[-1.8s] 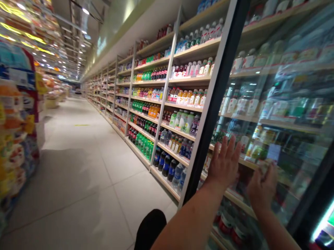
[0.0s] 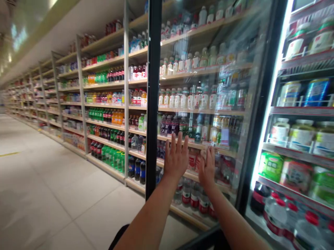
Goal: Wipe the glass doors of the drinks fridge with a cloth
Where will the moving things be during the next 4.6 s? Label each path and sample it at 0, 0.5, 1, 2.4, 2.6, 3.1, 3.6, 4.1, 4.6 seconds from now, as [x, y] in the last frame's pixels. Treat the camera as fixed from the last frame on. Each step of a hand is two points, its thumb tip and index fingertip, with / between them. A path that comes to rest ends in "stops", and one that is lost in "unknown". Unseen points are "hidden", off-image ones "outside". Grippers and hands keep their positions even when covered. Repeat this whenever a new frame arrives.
small whitish cloth: [206, 154] [196, 148] [207, 139] [186, 149] [179, 128] [187, 155] [209, 184] [241, 226] [228, 200]
left hand: [188, 150]/[188, 136] [187, 150]/[188, 136] [187, 150]/[188, 136] [188, 157]/[193, 147] [180, 143]/[187, 130] [192, 163]/[197, 155] [203, 183]/[214, 172] [236, 223]/[244, 194] [224, 196]/[225, 168]
right hand: [200, 161]/[207, 149] [196, 154]/[198, 141] [203, 145]/[206, 132] [199, 167]/[204, 156] [205, 159]/[208, 147] [228, 137]/[234, 135] stops

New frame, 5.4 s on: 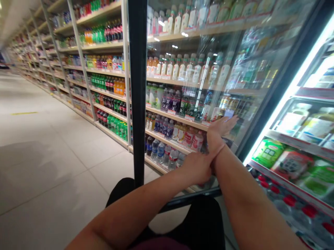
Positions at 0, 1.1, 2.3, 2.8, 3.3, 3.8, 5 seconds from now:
small whitish cloth: hidden [210, 157] [184, 119] [174, 103] [175, 95] [183, 106] [184, 107]
left hand: [210, 166]/[220, 144] [209, 156]/[218, 146] [182, 127]/[192, 119] [176, 117]/[184, 104] [176, 111]/[184, 97] [185, 119]/[192, 107] [184, 120]/[193, 110]

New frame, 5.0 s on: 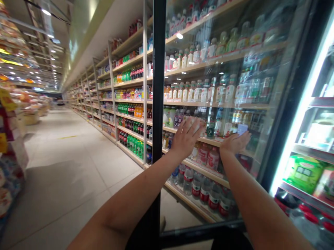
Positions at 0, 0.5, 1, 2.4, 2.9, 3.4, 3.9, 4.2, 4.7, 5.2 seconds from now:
small whitish cloth: [196, 126] [199, 141] [203, 142] [187, 104] [198, 101] [211, 98] [213, 77] [220, 101] [199, 64] [196, 77]
left hand: [196, 137]/[204, 128] [198, 146]/[207, 140] [202, 151]/[211, 145] [183, 114]/[193, 100] [195, 105]/[204, 94] [208, 104]/[217, 100] [215, 90]/[221, 83] [214, 103]/[224, 100] [203, 83]/[211, 70] [196, 92]/[205, 80]
right hand: [238, 135]/[247, 131] [238, 135]/[247, 132] [238, 135]/[247, 131] [227, 132]/[231, 122] stops

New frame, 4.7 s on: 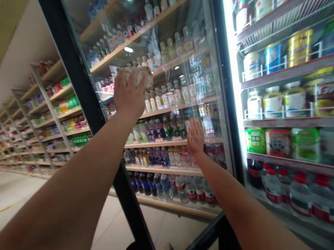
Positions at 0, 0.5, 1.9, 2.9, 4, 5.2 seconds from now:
small whitish cloth: [137, 78] [138, 92] [148, 159] [144, 155] [160, 150] [135, 110]
left hand: [149, 95]/[153, 81] [145, 106]/[150, 93] [153, 170]/[157, 154] [148, 166]/[153, 151] [162, 159]/[168, 147] [144, 122]/[146, 107]

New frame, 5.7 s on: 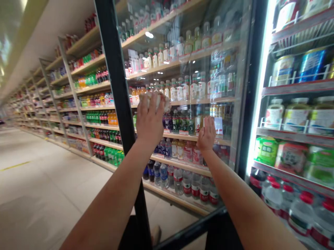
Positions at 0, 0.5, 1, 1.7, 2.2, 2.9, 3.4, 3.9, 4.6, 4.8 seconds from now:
small whitish cloth: [158, 103] [158, 130] [160, 136] [165, 93] [151, 75] [160, 111] [178, 131] [170, 132] [184, 123] [186, 148]
left hand: [158, 114]/[162, 97] [160, 142]/[166, 128] [162, 150]/[168, 137] [166, 103]/[172, 91] [159, 91]/[162, 77] [159, 132]/[149, 114] [164, 153]/[159, 140] [167, 166]/[164, 154] [168, 168]/[164, 156] [168, 169]/[163, 156]
right hand: [203, 129]/[205, 117] [203, 129]/[205, 117] [203, 129]/[205, 117] [203, 129]/[206, 117] [203, 131]/[205, 118] [157, 120]/[161, 107] [175, 139]/[172, 126] [169, 140]/[163, 129] [178, 134]/[178, 122] [181, 158]/[180, 147]

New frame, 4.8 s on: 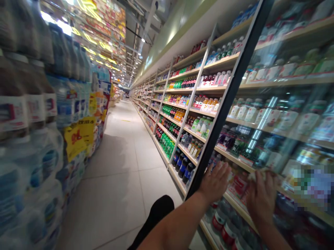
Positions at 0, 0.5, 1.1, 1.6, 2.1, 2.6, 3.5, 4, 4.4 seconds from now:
small whitish cloth: [264, 178] [252, 193] [256, 182] [265, 160] [260, 149] [253, 156] [230, 207] [249, 186] [252, 181]
right hand: [249, 183]/[257, 172] [243, 198]/[246, 186] [246, 190]/[252, 179] [251, 167]/[257, 155] [251, 153]/[255, 139] [244, 162]/[247, 149] [234, 224]/[219, 209] [243, 202]/[239, 187] [242, 192]/[243, 179]

